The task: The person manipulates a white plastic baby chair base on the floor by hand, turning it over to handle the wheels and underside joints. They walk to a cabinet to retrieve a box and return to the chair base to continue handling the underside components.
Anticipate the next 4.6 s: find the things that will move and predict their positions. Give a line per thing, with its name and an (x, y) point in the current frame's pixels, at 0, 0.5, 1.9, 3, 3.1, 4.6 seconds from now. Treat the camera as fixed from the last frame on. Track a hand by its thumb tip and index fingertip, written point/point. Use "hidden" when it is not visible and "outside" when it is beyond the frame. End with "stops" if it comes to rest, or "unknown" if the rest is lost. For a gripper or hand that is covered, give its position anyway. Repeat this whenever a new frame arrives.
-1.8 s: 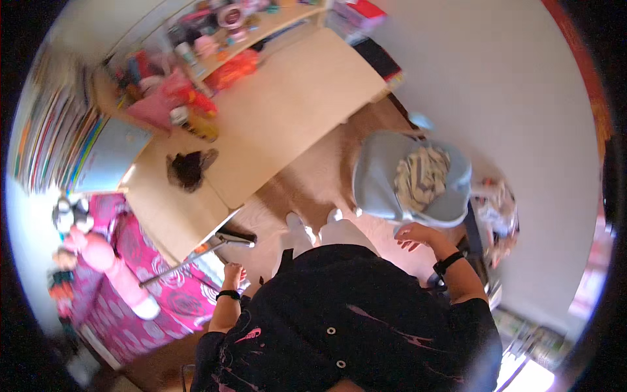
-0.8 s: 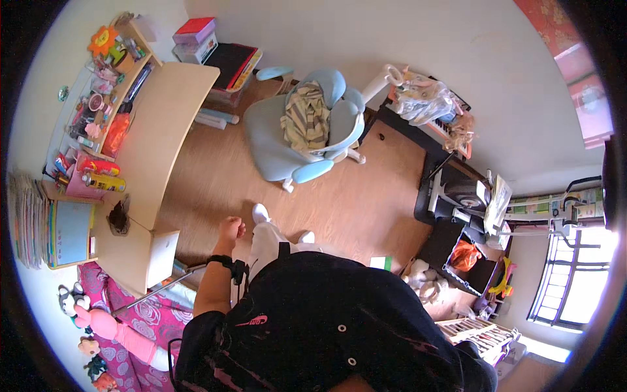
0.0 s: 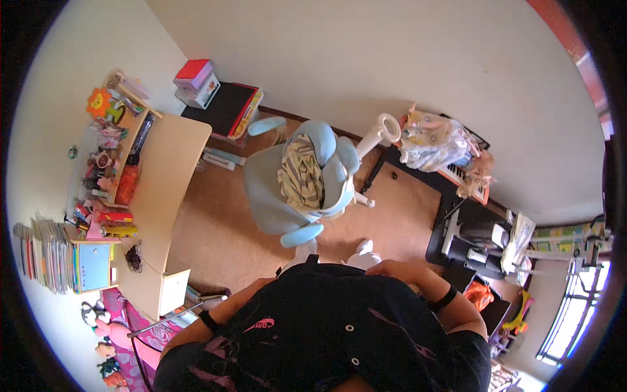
light blue and white swivel chair: (297, 182) (297, 182) (290, 189) (284, 201) (286, 203) (310, 251)
left hand: (285, 301)/(291, 294) (353, 254)/(350, 254) (346, 207)/(320, 195) (306, 240)/(297, 236) (305, 242)/(296, 239) (368, 268)/(363, 267)
right hand: (374, 285)/(365, 282) (419, 225)/(412, 223) (383, 143)/(383, 148) (373, 219)/(375, 222) (373, 223)/(375, 226) (412, 194)/(413, 186)

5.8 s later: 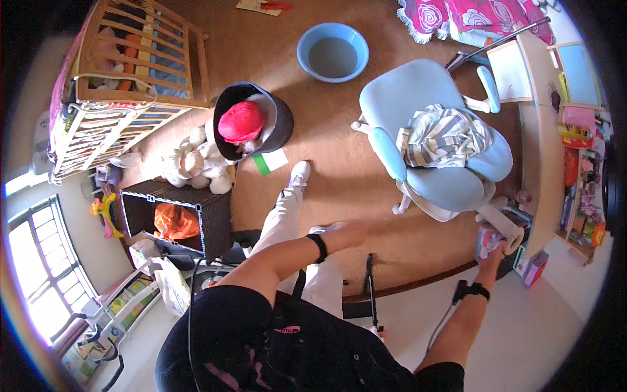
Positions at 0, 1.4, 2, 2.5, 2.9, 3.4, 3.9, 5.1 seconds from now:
light blue and white swivel chair: (433, 142) (420, 135) (403, 141) (412, 142) stops
left hand: (364, 235)/(373, 224) (345, 204)/(343, 199) (384, 164)/(388, 162) (402, 146)/(411, 146) (405, 143)/(413, 144) (410, 142)/(412, 140) (405, 143)/(408, 140) (402, 141)/(407, 141)
right hand: (503, 236)/(497, 233) (392, 168)/(404, 150) (410, 179)/(418, 157) (435, 177)/(445, 167) (433, 173)/(440, 166) (430, 173)/(434, 162) (420, 172)/(427, 162) (418, 172)/(423, 161)

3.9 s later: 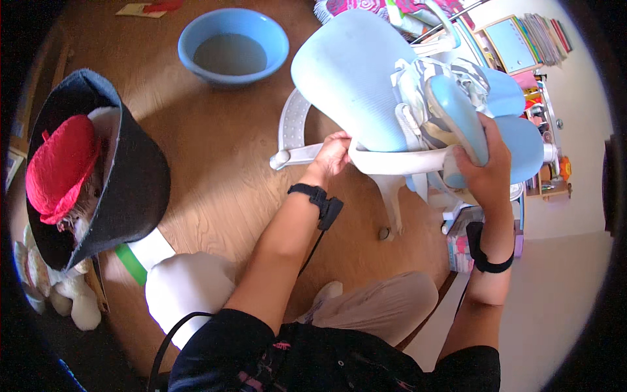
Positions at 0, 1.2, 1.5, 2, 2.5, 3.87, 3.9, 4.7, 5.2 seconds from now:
light blue and white swivel chair: (402, 118) (405, 109) (403, 105) (404, 105) (408, 105) (414, 121) (417, 122) (404, 122) (390, 125)
left hand: (355, 141)/(357, 134) (351, 134)/(358, 134) (350, 134)/(355, 132) (348, 140)/(347, 136) (357, 134)/(362, 129) (297, 80)/(319, 80) (297, 81)/(321, 81) (322, 103)/(331, 91) (325, 116)/(327, 105)
right hand: (460, 147)/(473, 113) (459, 148)/(471, 112) (458, 143)/(470, 109) (458, 149)/(469, 115) (462, 154)/(476, 118) (426, 222)/(435, 208) (432, 217)/(444, 204) (403, 201)/(414, 183) (432, 183)/(434, 180)

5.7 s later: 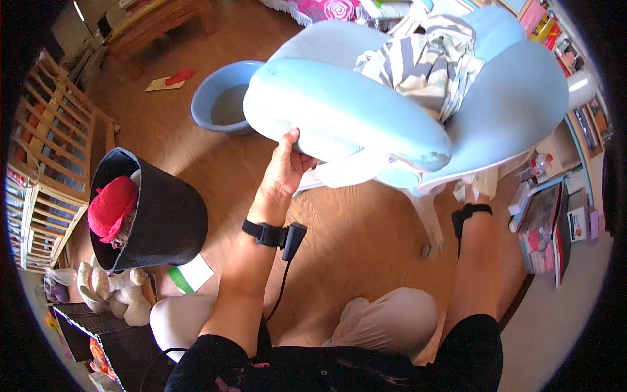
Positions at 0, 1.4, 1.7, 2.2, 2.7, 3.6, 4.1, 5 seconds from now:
light blue and white swivel chair: (382, 122) (327, 152) (305, 177) (320, 182) (358, 136) (357, 132) (364, 117) (367, 108)
left hand: (295, 129)/(309, 128) (243, 137)/(273, 123) (225, 160)/(250, 143) (195, 151)/(236, 134) (217, 125)/(260, 107) (262, 283)/(275, 244) (269, 254)/(286, 226) (276, 235)/(275, 222)
right hand: (465, 179)/(469, 174) (388, 215)/(410, 157) (427, 227)/(453, 134) unknown

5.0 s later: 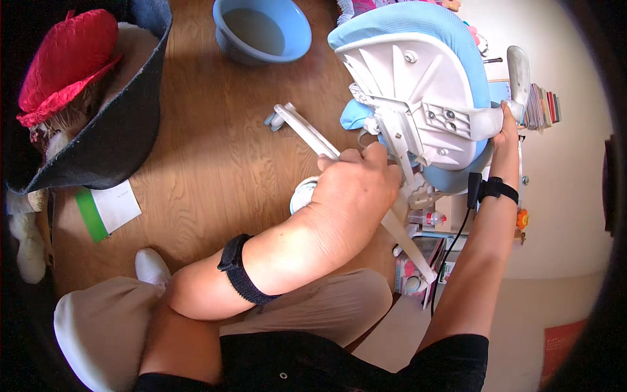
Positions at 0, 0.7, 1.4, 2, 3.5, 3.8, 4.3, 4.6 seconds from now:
left hand: (359, 192)/(373, 180) (367, 193)/(377, 187) (366, 191)/(388, 181) (369, 199)/(388, 188) (358, 194)/(382, 178) (383, 186)/(408, 168) (426, 200)/(436, 190) (433, 191)/(443, 180)
right hand: (499, 100)/(494, 100) (502, 103)/(492, 103) (502, 107)/(486, 103) (500, 106)/(491, 102) (503, 107)/(496, 104) (496, 100)/(490, 98) (476, 87)/(466, 82) (472, 84)/(462, 81)

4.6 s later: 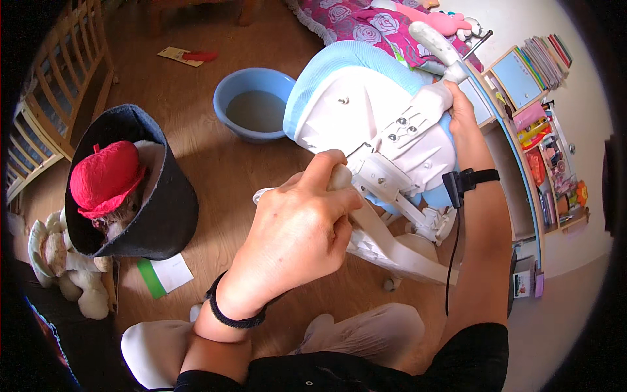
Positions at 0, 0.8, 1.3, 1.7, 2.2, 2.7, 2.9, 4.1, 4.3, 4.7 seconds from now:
left hand: (337, 218)/(352, 203) (360, 177)/(373, 166) (353, 198)/(368, 160) (348, 210)/(358, 152) (346, 209)/(360, 153) (347, 207)/(367, 155) (346, 208)/(366, 154) (347, 209)/(353, 146) stops
right hand: (443, 79)/(439, 83) (435, 96)/(430, 105) (433, 115)/(432, 118) (416, 143)/(433, 117) (408, 134)/(431, 119) (413, 135)/(433, 119) (414, 134)/(434, 116) (409, 134)/(431, 118) (401, 144)/(433, 115) (392, 144)/(435, 114)

